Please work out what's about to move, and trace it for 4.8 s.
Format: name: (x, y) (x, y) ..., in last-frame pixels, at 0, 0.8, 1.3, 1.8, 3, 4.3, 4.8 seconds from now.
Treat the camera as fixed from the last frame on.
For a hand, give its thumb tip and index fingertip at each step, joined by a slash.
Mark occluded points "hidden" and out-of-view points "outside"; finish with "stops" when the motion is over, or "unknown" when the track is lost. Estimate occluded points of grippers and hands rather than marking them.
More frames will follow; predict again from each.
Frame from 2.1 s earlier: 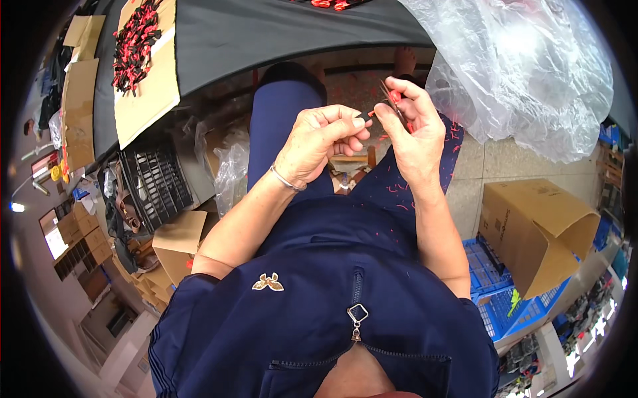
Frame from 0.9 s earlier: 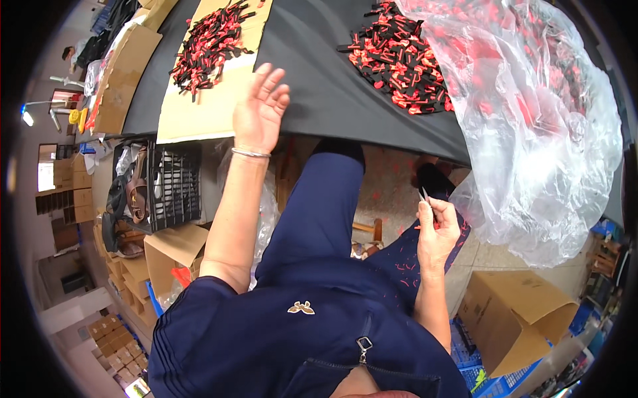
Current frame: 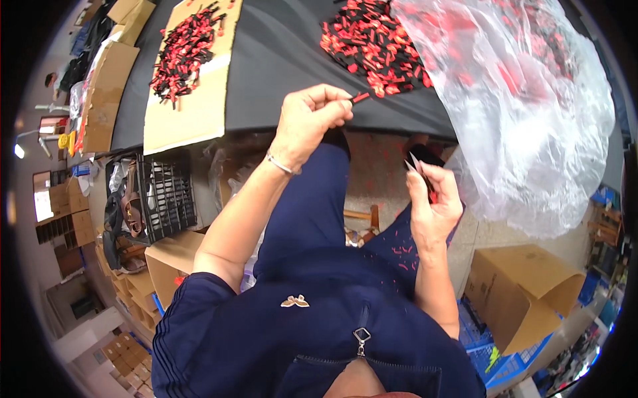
thread snips with red-wrapped handle: (423, 177) (431, 207) (425, 206) (433, 210) (421, 194) (422, 191) (413, 187)
small black and red tab: (360, 98) (415, 195) (414, 192) (414, 189) (404, 201) (231, 46) hidden
left hand: (347, 104)/(351, 102) (399, 194)/(402, 195) (400, 192)/(400, 194) (399, 188)/(399, 191) (392, 208)/(391, 203) (220, 65)/(229, 57) (335, 54)/(333, 47)
right hand: (409, 176)/(420, 167) (420, 205)/(439, 202) (411, 206)/(427, 202) (422, 209)/(431, 206) (407, 194)/(419, 179) (414, 191)/(420, 189) (405, 187)/(410, 183)

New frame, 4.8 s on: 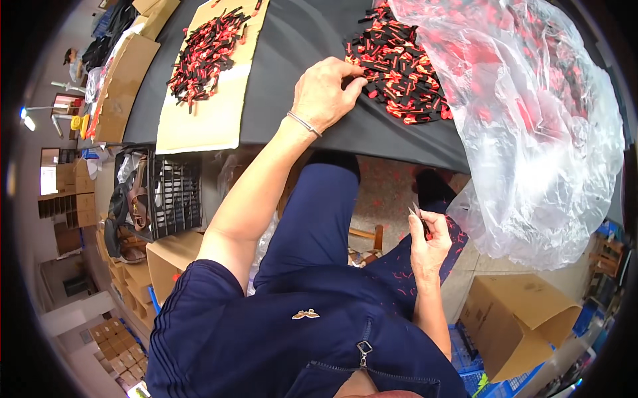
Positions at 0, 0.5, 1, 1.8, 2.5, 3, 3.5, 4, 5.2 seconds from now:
thread snips with red-wrapped handle: (421, 218) (425, 215) (415, 226) (433, 242) (435, 245) (431, 248) (448, 261) (436, 237) (424, 243)
small black and red tab: hidden (361, 89) (412, 208) (412, 227) (414, 230) (416, 233) (413, 231) (416, 238) (414, 229)
left hand: (358, 78)/(356, 70) (355, 100)/(350, 99) (389, 214)/(393, 211) (394, 229)/(399, 226) (395, 231)/(406, 228) (398, 230)/(406, 232) (400, 231)/(403, 231) (407, 245)/(406, 239) (403, 232)/(404, 232)
right hand: (412, 217)/(419, 214) (417, 216)/(425, 213) (403, 229)/(424, 221) (416, 242)/(431, 239) (421, 244)/(433, 243) (420, 246)/(437, 245) (442, 266)/(442, 250) (423, 234)/(436, 222) (414, 241)/(421, 243)

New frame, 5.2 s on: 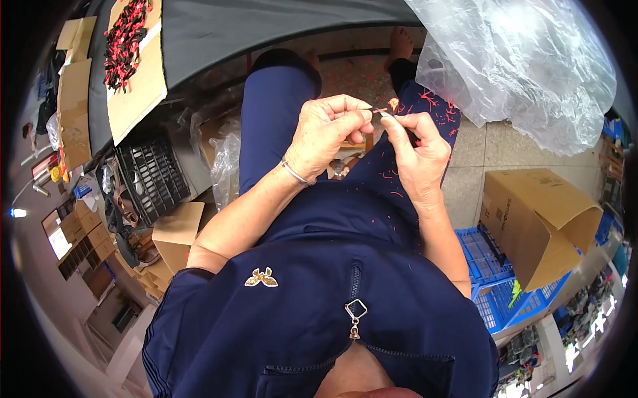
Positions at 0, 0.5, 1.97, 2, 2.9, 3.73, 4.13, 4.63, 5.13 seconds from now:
thread snips with red-wrapped handle: (401, 123) (406, 112) (389, 93) (389, 96) (401, 153) (392, 134) (389, 132) (412, 120) (405, 121)
small black and red tab: (382, 108) (240, 37) hidden hidden hidden hidden hidden hidden hidden
small black and red tab: hidden hidden (315, 31) (327, 42) (359, 113) (360, 113) (365, 116) (367, 123) (371, 132)
left hand: (367, 113)/(371, 114) (228, 51)/(231, 49) (299, 43)/(303, 41) (314, 57)/(318, 54) (347, 124)/(350, 111) (349, 126)/(355, 117) (354, 130)/(360, 121) (354, 136)/(360, 126) (369, 142)/(370, 135)
right hand: (387, 122)/(398, 124) (401, 116)/(405, 115) (362, 98)/(386, 79) (356, 98)/(383, 75) (377, 148)/(383, 147) (378, 136)/(402, 126) (376, 134)/(396, 125) (391, 123)/(408, 117) (382, 120)/(393, 105)

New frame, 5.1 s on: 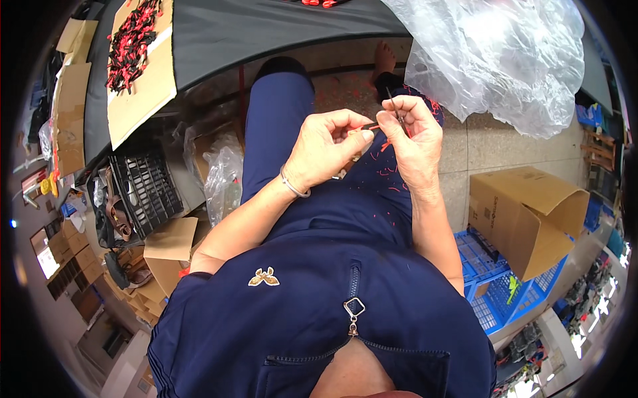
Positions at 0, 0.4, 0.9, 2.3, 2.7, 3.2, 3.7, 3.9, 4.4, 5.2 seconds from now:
thread snips with red-wrapped handle: (399, 114) (399, 131) (391, 126) (389, 105) (384, 87) (387, 86) (391, 115) (395, 115) (391, 116) (387, 117)
small black and red tab: (370, 126) (368, 119) (361, 113) hidden hidden hidden hidden hidden hidden hidden
small black and red tab: hidden hidden hidden outside (289, 25) (361, 93) (364, 99) (365, 99) (363, 103) (361, 112)
left hand: (369, 135)/(369, 130) (359, 124)/(365, 120) (356, 121)/(363, 116) outside (272, 33)/(278, 40) (355, 104)/(356, 99) (356, 106)/(361, 102) (355, 107)/(359, 103) (355, 109)/(361, 106) (357, 116)/(360, 117)
right hand: (380, 114)/(388, 102) (385, 131)/(399, 126) (381, 124)/(391, 125) (381, 107)/(386, 103) (375, 91)/(381, 84) (368, 88)/(371, 91) (378, 113)/(393, 110) (380, 114)/(393, 114) (379, 114)/(391, 113) (379, 116)/(386, 114)

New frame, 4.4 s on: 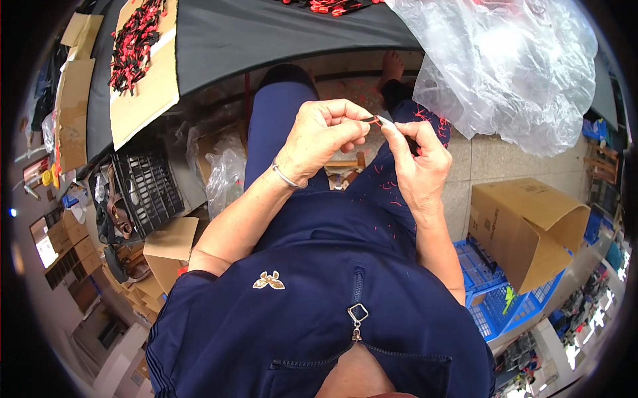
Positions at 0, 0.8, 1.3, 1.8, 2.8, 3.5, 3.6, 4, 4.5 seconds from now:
thread snips with red-wrapped handle: (400, 134) (396, 135) (399, 134) (415, 127) (410, 136) (396, 132) (396, 133) (394, 135) (402, 135)
small black and red tab: (372, 119) (369, 128) (360, 134) (369, 123) (358, 117) (367, 122) (367, 122) (371, 127) (377, 131)
left hand: (364, 126)/(370, 123) (365, 132)/(368, 133) (366, 133)/(369, 127) (355, 128)/(367, 120) (350, 121)/(349, 116) (357, 125)/(363, 124) (359, 125)/(364, 124) (360, 129)/(368, 130) (369, 133)/(373, 131)
right hand: (387, 132)/(399, 131) (387, 134)/(395, 132) (379, 127)/(386, 133) (401, 130)/(401, 143) (390, 134)/(392, 130) (386, 135)/(402, 129) (386, 137)/(401, 130) (385, 139)/(398, 131) (388, 135)/(390, 131)

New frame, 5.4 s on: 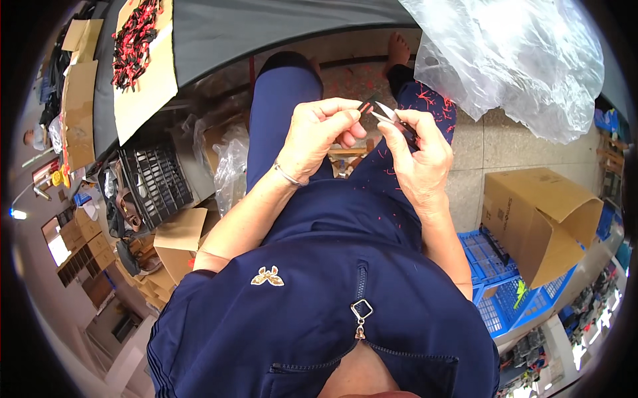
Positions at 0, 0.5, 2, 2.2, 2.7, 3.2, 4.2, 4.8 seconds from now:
thread snips with red-wrapped handle: (400, 124) (404, 108) (367, 63) (358, 71) (363, 92) (376, 104) (363, 109) (374, 109)
small black and red tab: (364, 106) (222, 31) hidden hidden hidden hidden hidden hidden
small black and red tab: hidden hidden (309, 30) (329, 61) (335, 80) (342, 92) (345, 107) (346, 97)
left hand: (355, 112)/(364, 109) (215, 42)/(226, 39) (289, 43)/(297, 41) (309, 68)/(318, 69) (317, 90)/(327, 91) (327, 98)/(332, 101) (334, 106)/(337, 111) (332, 98)/(339, 103)
right hand: (381, 126)/(398, 119) (397, 109)/(400, 106) (347, 66)/(361, 51) (341, 73)/(356, 53) (348, 95)/(363, 81) (359, 109)/(375, 96) (354, 117)/(361, 107) (362, 113)/(374, 103)

